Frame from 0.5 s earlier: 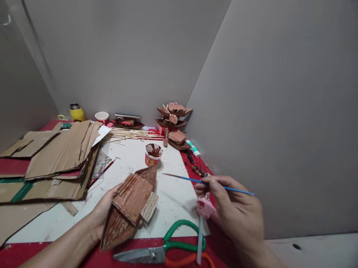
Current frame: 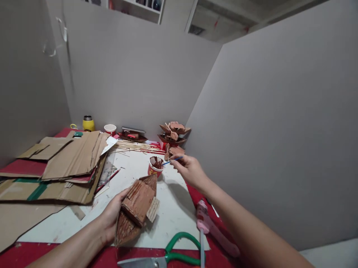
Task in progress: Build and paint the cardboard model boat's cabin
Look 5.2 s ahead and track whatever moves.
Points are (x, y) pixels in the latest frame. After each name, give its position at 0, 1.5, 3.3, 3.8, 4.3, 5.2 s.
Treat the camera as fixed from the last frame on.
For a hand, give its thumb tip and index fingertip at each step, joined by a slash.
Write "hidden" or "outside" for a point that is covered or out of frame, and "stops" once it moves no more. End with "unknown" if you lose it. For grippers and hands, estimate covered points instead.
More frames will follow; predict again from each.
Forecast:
blue paintbrush: (171, 161) (184, 160) (196, 204) (190, 220) (197, 213) (200, 216)
right hand: (168, 159)/(169, 162) (187, 157)/(187, 159) (202, 204)/(198, 204) (200, 221)/(195, 220) (202, 213)/(198, 212) (203, 220)/(199, 215)

